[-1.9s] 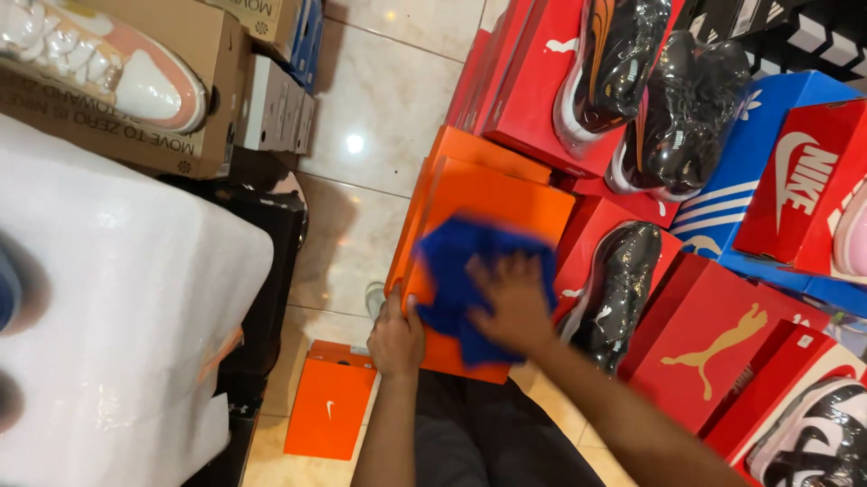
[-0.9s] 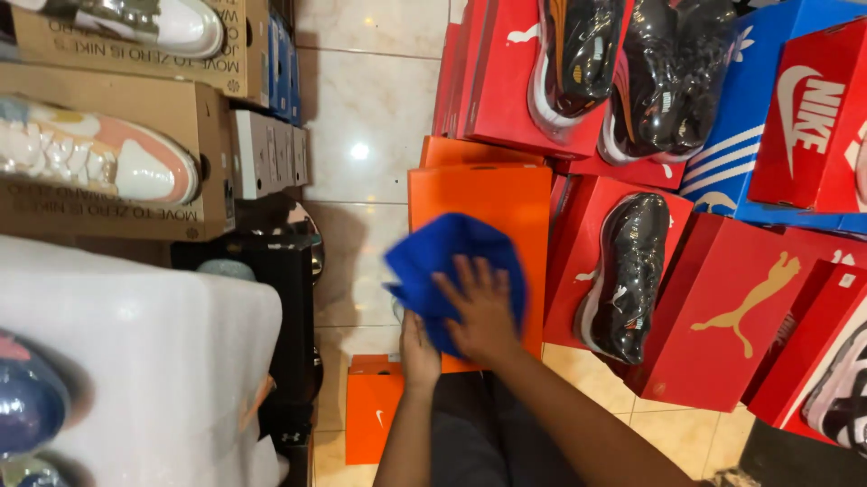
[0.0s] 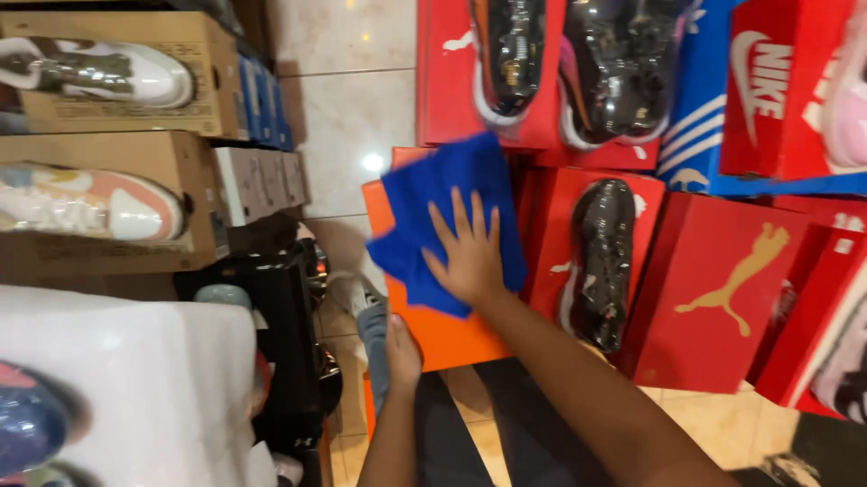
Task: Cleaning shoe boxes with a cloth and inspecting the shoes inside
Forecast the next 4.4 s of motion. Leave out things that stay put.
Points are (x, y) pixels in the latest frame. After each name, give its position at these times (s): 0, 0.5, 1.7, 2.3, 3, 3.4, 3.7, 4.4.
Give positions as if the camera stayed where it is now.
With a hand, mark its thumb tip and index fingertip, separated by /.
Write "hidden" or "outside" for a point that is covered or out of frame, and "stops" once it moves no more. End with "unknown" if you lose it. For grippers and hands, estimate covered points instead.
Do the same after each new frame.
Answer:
blue cloth: (447, 219) (451, 310) (481, 211) (477, 244) (477, 304) (493, 349) (434, 352) (483, 348)
orange Nike shoe box: (444, 268) (452, 266) (457, 255) (451, 249) (443, 247) (446, 249) stops
left hand: (395, 319)/(396, 301) (400, 323)/(399, 300) (417, 212)/(391, 188) (412, 210)/(387, 186) (413, 210)/(389, 185) (414, 215)/(389, 191) (417, 215)/(390, 190) (421, 220)/(395, 189)
right hand: (424, 252)/(433, 205) (426, 351)/(429, 306) (477, 210)/(496, 192) (478, 232)/(496, 215) (478, 300)/(502, 286) (519, 358)/(501, 344) (451, 346)/(447, 344) (457, 385)/(481, 342)

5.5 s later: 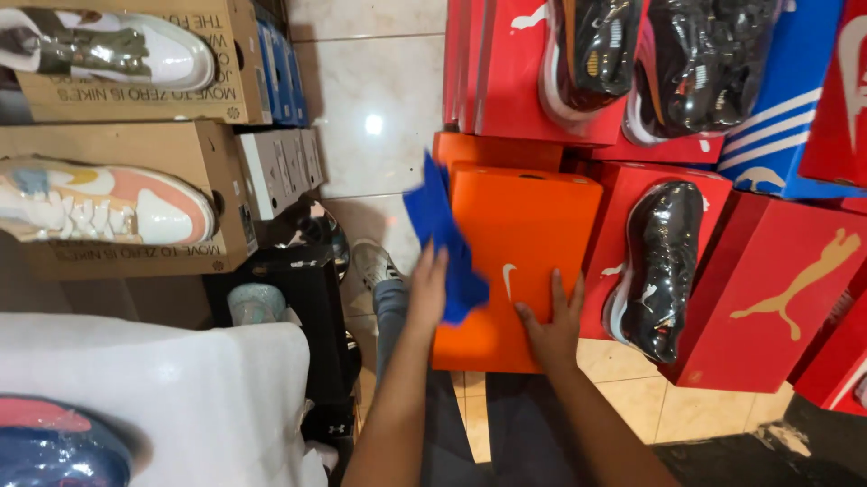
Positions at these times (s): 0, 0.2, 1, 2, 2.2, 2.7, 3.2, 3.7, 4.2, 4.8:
blue cloth: (444, 241) (443, 277) (452, 228) (499, 373) (425, 331) (527, 202) (552, 191) (444, 233) (590, 316) (635, 314)
orange Nike shoe box: (512, 271) (513, 271) (518, 271) (515, 273) (513, 272) (507, 273) (507, 269) (512, 270) (540, 278) (584, 281)
left hand: (445, 255)/(441, 233) (438, 283)/(439, 267) (450, 236)/(449, 216) (458, 368)/(448, 365) (470, 336)/(451, 330) (549, 234)/(550, 190) (613, 182)/(573, 184) (468, 195)/(479, 191) (647, 298)/(634, 255) (649, 346)/(657, 325)
right hand: (514, 307)/(554, 271) (513, 308)/(552, 273) (517, 306)/(556, 271) (519, 307)/(558, 268) (515, 309)/(553, 268) (526, 305)/(567, 270) (525, 302)/(565, 270) (528, 302)/(568, 265) (681, 387)/(687, 331) (711, 397)/(737, 306)

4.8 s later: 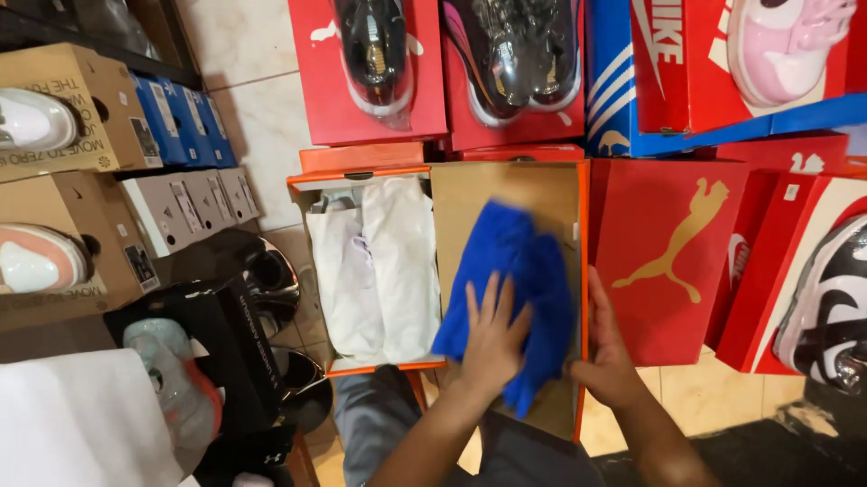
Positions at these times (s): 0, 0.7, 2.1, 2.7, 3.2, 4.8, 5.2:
blue cloth: (508, 298) (495, 249) (488, 247) (463, 226) (528, 219) (348, 444) (400, 444)
orange Nike shoe box: (436, 271) (438, 271) (431, 274) (431, 272) (431, 272) (380, 269) (380, 269)
left hand: (526, 329)/(530, 306) (502, 257)/(492, 229) (523, 272)/(506, 236) (469, 223)/(462, 212) (554, 240)/(548, 202) (361, 399)/(354, 386) (393, 396)/(392, 393)

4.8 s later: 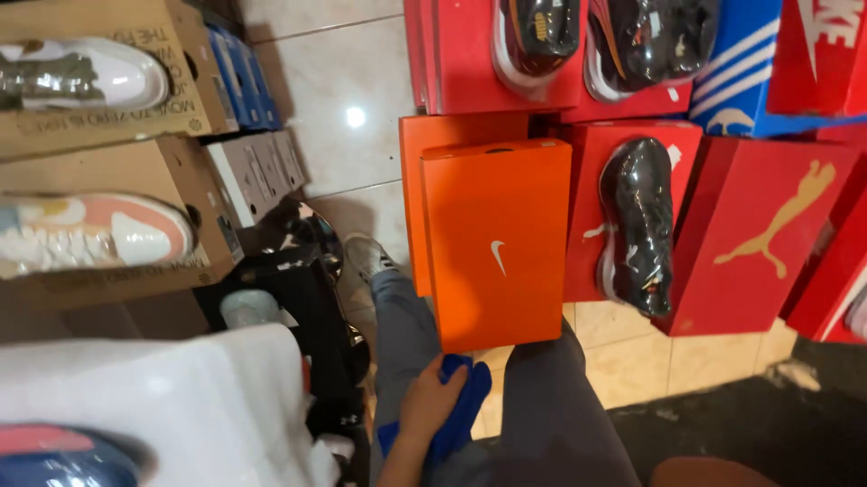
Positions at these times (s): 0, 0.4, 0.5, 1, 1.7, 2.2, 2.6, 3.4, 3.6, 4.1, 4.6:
blue cloth: (450, 410) (490, 407) (506, 397) (535, 352) outside (459, 446) (458, 443) (537, 408) (509, 335) (496, 332) (495, 471)
orange Nike shoe box: (497, 246) (497, 246) (494, 252) (486, 244) (463, 443) (424, 411) stops
orange Nike shoe box: (458, 134) (458, 134) (458, 134) (458, 134) (458, 134) (458, 134) (458, 134) (458, 134) (458, 134) (445, 252) (525, 408)
left hand: (461, 369)/(443, 355) (483, 364)/(473, 360) (489, 353)/(483, 346) (495, 324)/(467, 313) (467, 472)/(460, 458) (429, 441)/(426, 436) (425, 437)/(424, 434) (501, 381)/(512, 388) (486, 306)/(464, 304) (455, 295)/(455, 296) (466, 417)/(467, 399)

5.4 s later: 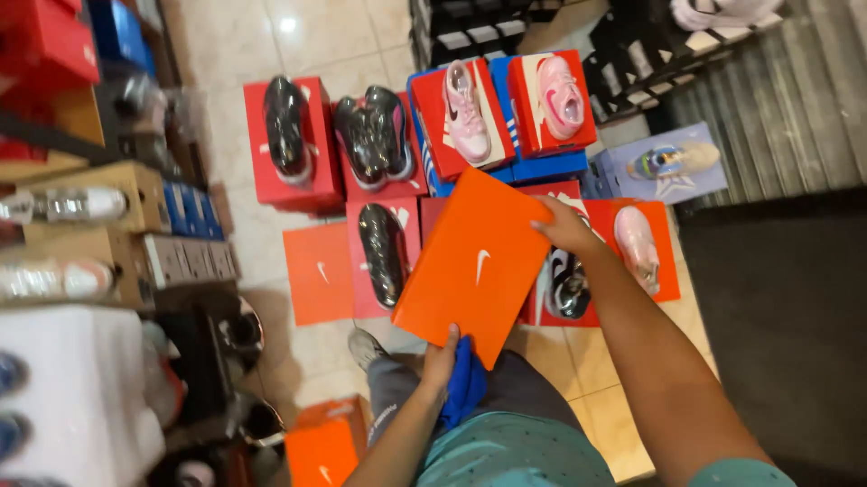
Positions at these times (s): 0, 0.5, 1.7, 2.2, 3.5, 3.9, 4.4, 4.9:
blue cloth: (463, 383) (485, 378) (467, 270) (445, 248) (493, 208) (476, 230) (477, 268) (477, 254)
orange Nike shoe box: (474, 266) (480, 261) (470, 278) (477, 283) stops
left hand: (459, 321)/(454, 330) (470, 338)/(448, 327) (449, 290)/(420, 265) (436, 290)/(429, 295) (445, 283)/(419, 276) (441, 282)/(419, 272) (428, 285)/(424, 274) (425, 286)/(419, 274)
right hand: (532, 225)/(532, 200) (535, 267)/(530, 251) (452, 286)/(451, 256) (436, 268)/(428, 238) (473, 196)/(493, 197) (458, 256)/(454, 229) (449, 287)/(449, 253) (449, 271)/(441, 243)

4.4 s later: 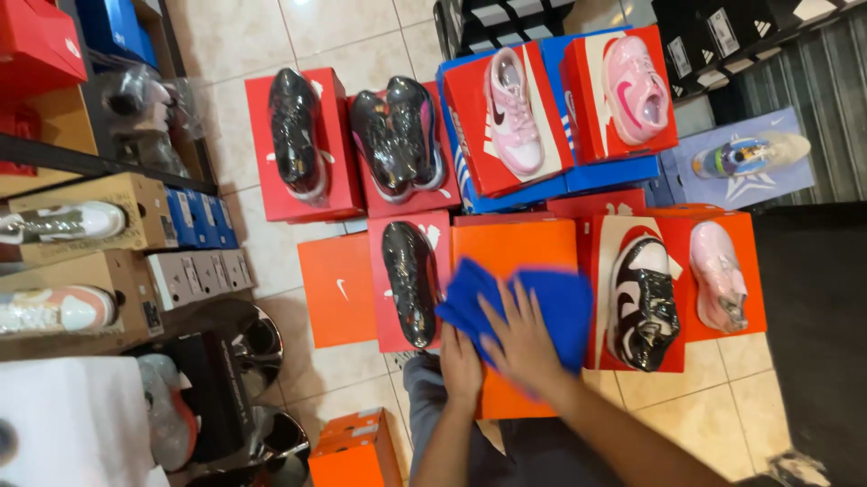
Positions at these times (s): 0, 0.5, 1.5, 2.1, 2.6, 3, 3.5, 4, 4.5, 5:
blue cloth: (522, 311) (521, 292) (512, 272) (513, 304) (508, 345) (539, 252) (551, 296) (565, 336) (566, 387) (456, 432)
left hand: (461, 327)/(455, 310) (457, 328)/(449, 309) (455, 329)/(451, 309) (448, 336)/(457, 321) (425, 335)/(436, 314) (475, 323)/(446, 298) stops
right hand: (487, 333)/(487, 292) (486, 312)/(477, 278) (471, 290)/(476, 252) (474, 320)/(469, 288) (477, 369)/(465, 340) (512, 280)/(517, 244) (536, 285)/(570, 259) (557, 305)/(566, 293) (560, 366)/(567, 354) (529, 407)/(515, 396)

